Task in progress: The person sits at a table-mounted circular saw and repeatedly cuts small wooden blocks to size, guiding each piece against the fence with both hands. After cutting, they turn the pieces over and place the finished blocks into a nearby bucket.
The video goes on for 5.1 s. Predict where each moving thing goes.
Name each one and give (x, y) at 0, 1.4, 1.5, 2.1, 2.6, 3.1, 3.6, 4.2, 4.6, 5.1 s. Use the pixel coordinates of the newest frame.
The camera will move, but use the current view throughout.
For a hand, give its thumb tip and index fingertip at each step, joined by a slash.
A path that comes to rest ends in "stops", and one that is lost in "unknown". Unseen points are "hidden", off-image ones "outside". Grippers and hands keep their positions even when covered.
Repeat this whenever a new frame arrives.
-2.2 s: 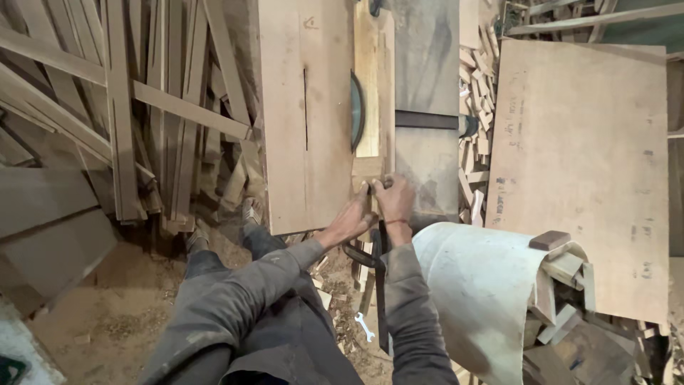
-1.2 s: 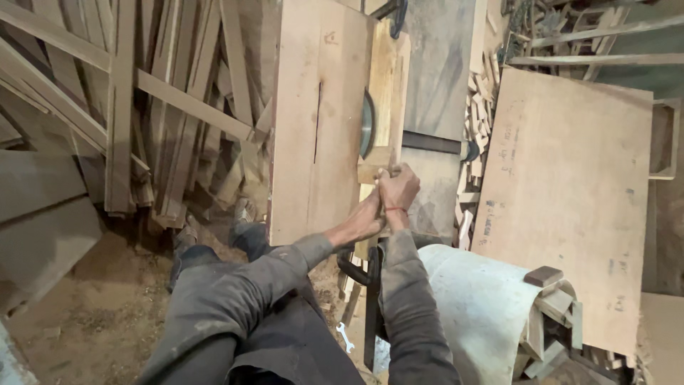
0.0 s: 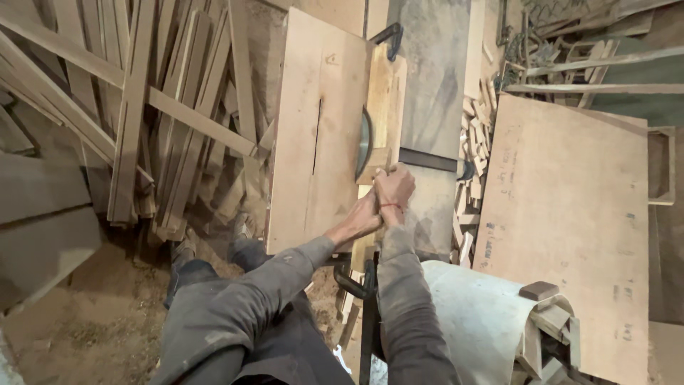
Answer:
square wooden block: (374, 166) (357, 243) (363, 227) (368, 209) (371, 187) (373, 178) (374, 174) (375, 168) (379, 157) (348, 252)
left hand: (391, 208)/(387, 178) (335, 245)/(347, 224) (336, 240)/(353, 215) (371, 251)/(369, 215) (375, 228)/(378, 193) (381, 217)/(382, 179) (387, 218)/(378, 180) (386, 213)/(383, 178) (387, 199)/(384, 173) (334, 248)/(335, 223)
right hand: (378, 169)/(389, 170) (359, 251)/(367, 244) (370, 228)/(379, 225) (375, 215)/(382, 218) (379, 190)/(388, 191) (381, 180)/(391, 181) (382, 177)/(391, 180) (383, 171)/(391, 174) (381, 157)/(391, 160) (364, 262)/(365, 257)

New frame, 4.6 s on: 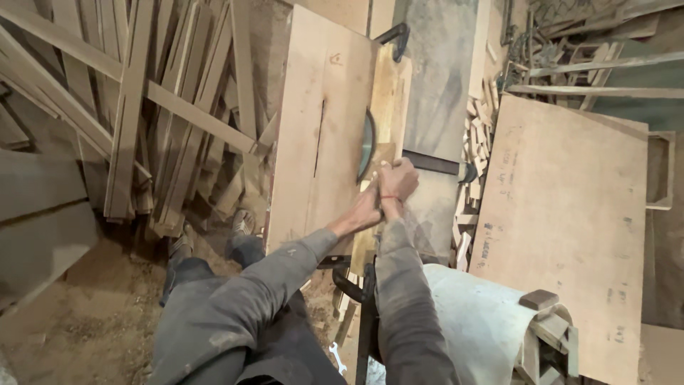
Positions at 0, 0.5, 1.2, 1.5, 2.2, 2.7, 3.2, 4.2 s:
square wooden block: (382, 159) (348, 255) (297, 311) (311, 342) hidden hidden hidden hidden
square wooden block: hidden hidden outside outside outside (361, 303) (346, 271) (365, 209)
left hand: (388, 203)/(386, 175) (334, 251)/(335, 226) (291, 314)/(290, 294) (291, 313)/(294, 294) (291, 286)/(296, 272) (355, 302)/(363, 285) (336, 264)/(335, 253) (363, 249)/(366, 222)
right hand: (383, 160)/(393, 162) (364, 265)/(364, 260) (291, 339)/(308, 322) (301, 356)/(303, 350) outside (387, 346)/(389, 345) (363, 296)/(367, 273) (374, 218)/(381, 218)

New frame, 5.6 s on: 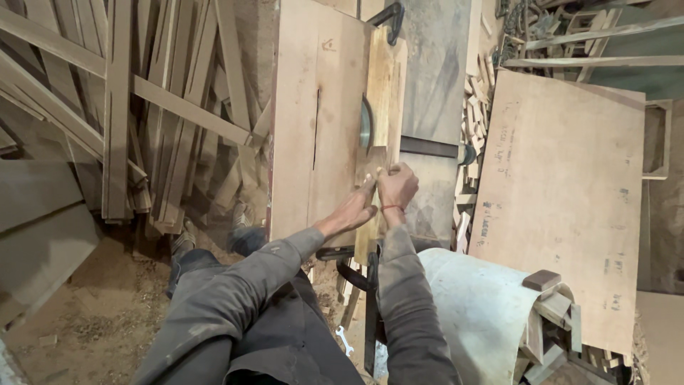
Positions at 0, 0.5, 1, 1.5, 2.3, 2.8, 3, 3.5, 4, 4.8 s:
square wooden block: (372, 164) (372, 155) (374, 144) (393, 152) (367, 272) (356, 231) (361, 225) (367, 207) (369, 186) (372, 167)
left hand: (376, 207)/(374, 172) (377, 208)/(380, 171) (378, 206)/(384, 174) (337, 223)/(340, 192) (331, 205)/(328, 198) (332, 239)/(331, 231) (331, 229)/(331, 211) (358, 239)/(362, 212) (367, 225)/(366, 188) (373, 217)/(375, 182)
right hand: (381, 169)/(390, 170) (383, 158)/(393, 159) (382, 143)/(393, 145) (400, 152)/(410, 150) (365, 279)/(373, 267) (362, 246)/(364, 240) (371, 237)/(375, 231) (375, 214)/(382, 214) (377, 192)/(385, 195) (381, 172)/(390, 174)

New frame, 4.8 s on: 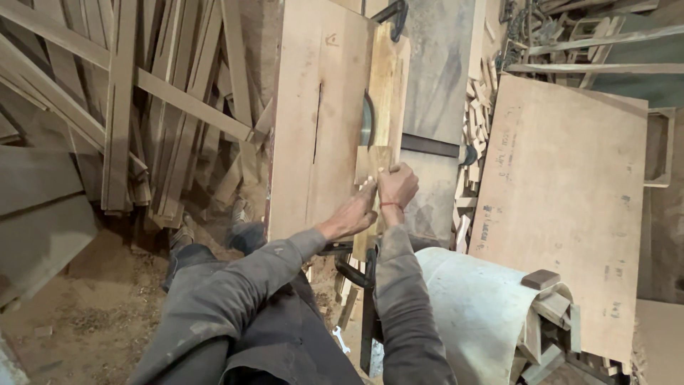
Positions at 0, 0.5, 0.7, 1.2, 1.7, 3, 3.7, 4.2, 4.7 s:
square wooden block: (373, 164) (375, 154) (376, 151) (380, 137) (405, 127) (327, 254) (372, 200) (371, 189) (375, 169)
left hand: (372, 213)/(375, 179) (374, 206)/(381, 172) (375, 206)/(382, 167) (373, 212)/(380, 185) (316, 226)/(322, 202) (314, 266)/(320, 234) (360, 234)/(365, 208) (373, 234)/(368, 196) (375, 212)/(374, 176)
right hand: (382, 169)/(390, 171) (383, 157)/(391, 160) (386, 155)/(392, 157) (387, 140)/(394, 142) (413, 127)/(426, 129) (341, 248)/(347, 238) (377, 206)/(386, 204) (375, 196)/(384, 195) (381, 174)/(388, 175)

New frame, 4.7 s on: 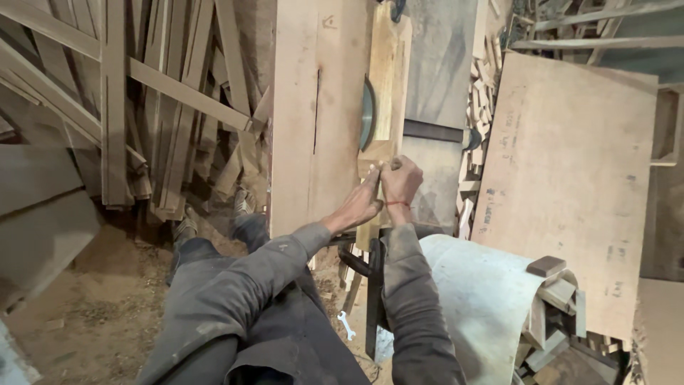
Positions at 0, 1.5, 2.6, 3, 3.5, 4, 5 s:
square wooden block: (377, 157) (383, 132) (381, 239) (373, 197) (372, 187) (374, 177) (378, 149)
left hand: (378, 201)/(376, 164) (390, 176)/(387, 140) (333, 207)/(338, 184) (312, 219)/(317, 213) (367, 230)/(374, 198) (374, 223)/(373, 184) (382, 197)/(381, 156)
right hand: (383, 162)/(391, 163) (386, 132)/(395, 132) (396, 237)/(400, 231) (389, 199)/(393, 197) (379, 195)/(387, 195) (380, 184)/(389, 187) (387, 153)/(397, 153)

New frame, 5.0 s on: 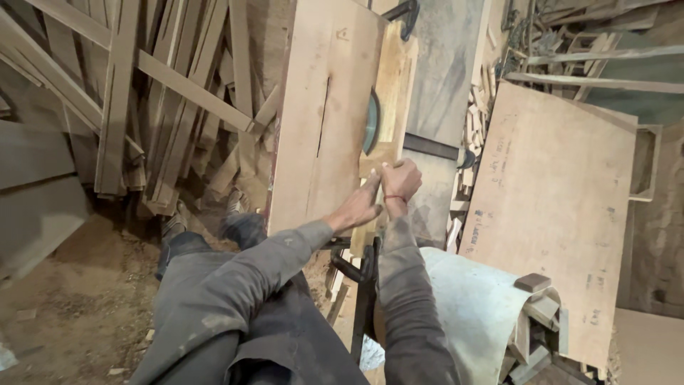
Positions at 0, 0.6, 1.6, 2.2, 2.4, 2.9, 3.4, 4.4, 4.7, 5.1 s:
square wooden block: (378, 159) (382, 155) (407, 157) (391, 229) (384, 228) (326, 225) (246, 214) (232, 217) (233, 214) (274, 188)
left hand: (379, 206)/(380, 166) (380, 205)/(381, 167) (344, 200)/(343, 184) (332, 209)/(335, 182) (322, 217)/(322, 207) (318, 230)/(319, 221) (242, 234)/(246, 227) (230, 237)/(229, 230) (228, 234)/(230, 231) (265, 203)/(265, 186)
right hand: (386, 164)/(395, 165) (386, 159)/(396, 161) (414, 161)/(427, 161) (403, 249)/(404, 250) (396, 246)/(396, 249) (350, 234)/(346, 229) (279, 193)/(276, 191) (236, 227)/(252, 197) (242, 225)/(255, 198) (289, 226)/(293, 216)

